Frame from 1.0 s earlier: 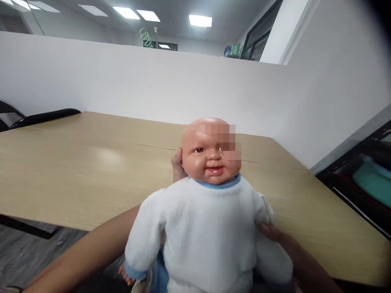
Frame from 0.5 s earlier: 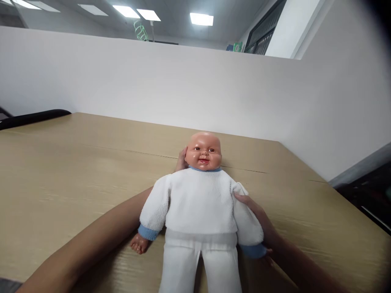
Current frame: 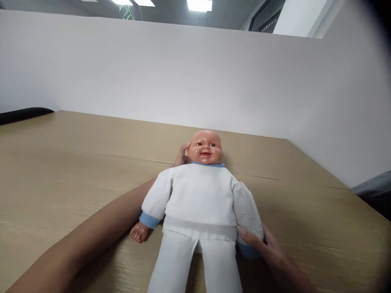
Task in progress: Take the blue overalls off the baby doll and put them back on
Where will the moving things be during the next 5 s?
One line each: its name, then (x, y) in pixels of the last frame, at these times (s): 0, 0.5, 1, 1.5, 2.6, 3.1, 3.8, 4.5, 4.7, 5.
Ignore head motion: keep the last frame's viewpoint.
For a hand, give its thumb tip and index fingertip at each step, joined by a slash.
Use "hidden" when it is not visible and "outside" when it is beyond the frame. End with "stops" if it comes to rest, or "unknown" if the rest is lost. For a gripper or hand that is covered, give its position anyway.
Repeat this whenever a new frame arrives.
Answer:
baby doll in white top: (200, 208) (197, 195) (198, 193) (198, 192) (198, 192) (197, 185) stops
right hand: (238, 220)/(234, 207) (235, 232)/(238, 210) (233, 232)/(236, 212) (233, 234)/(235, 214) (232, 231)/(234, 213) (234, 225)/(248, 194) outside outside outside outside

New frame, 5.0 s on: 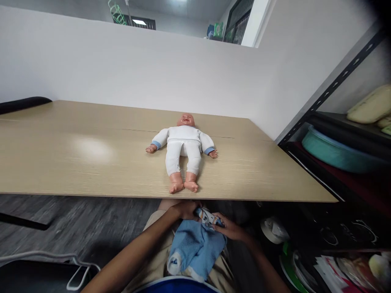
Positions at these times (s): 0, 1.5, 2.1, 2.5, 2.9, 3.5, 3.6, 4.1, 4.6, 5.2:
blue fleece overalls: (197, 243) (192, 155) (188, 147) (186, 141) (185, 148) (185, 153) (184, 149) (175, 165) (180, 167) (178, 158)
left hand: (201, 222)/(205, 214) (183, 145)/(183, 145) (181, 135)/(186, 141) (173, 145)/(177, 149) (184, 155)/(184, 163) (180, 148)/(181, 149) (179, 146)/(179, 144) (168, 172)/(168, 165) (171, 168)/(172, 160) (167, 159)/(168, 155)
right hand: (212, 225)/(210, 217) (199, 150)/(190, 147) (198, 156)/(184, 155) (196, 143)/(185, 145) (190, 160)/(185, 155) (189, 153)/(189, 153) (188, 146)/(190, 146) (182, 169)/(183, 164) (181, 171)/(177, 167) (183, 165)/(177, 161)

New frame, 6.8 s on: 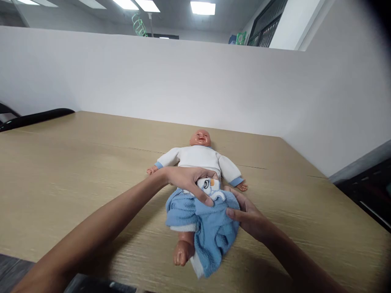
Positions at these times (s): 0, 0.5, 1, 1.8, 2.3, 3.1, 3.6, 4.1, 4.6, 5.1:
blue fleece overalls: (205, 222) (205, 221) (207, 220) (208, 216) (210, 222) (210, 243) (210, 226) (203, 221) (197, 203) (197, 203)
left hand: (209, 211)/(215, 190) (204, 220)/(209, 211) (203, 233)/(210, 219) unknown
right hand: (226, 212)/(214, 194) (226, 213)/(214, 205) (225, 226)/(210, 218) (239, 236)/(224, 230) (223, 217)/(220, 202) (224, 258)/(225, 240) (229, 238)/(239, 220) (231, 235)/(229, 215) (219, 186)/(214, 185) (220, 190)/(220, 195)

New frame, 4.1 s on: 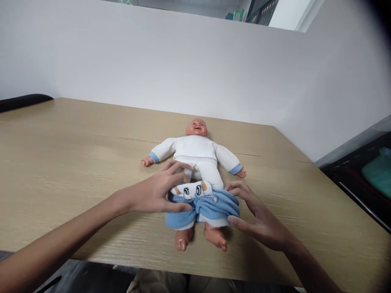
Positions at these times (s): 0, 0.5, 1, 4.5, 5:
baby doll in white top: (195, 156) (195, 156) (195, 156) (195, 164) (195, 160)
blue fleece overalls: (200, 205) (195, 189) (195, 190) (192, 185) (193, 184)
left hand: (192, 210)/(194, 189) (182, 172)/(180, 167) (178, 166)/(175, 168) (173, 157)/(173, 161) unknown
right hand: (227, 216)/(225, 198) (216, 172)/(211, 172) (216, 176)/(216, 181) (217, 168)/(218, 172) (218, 162)/(211, 160)

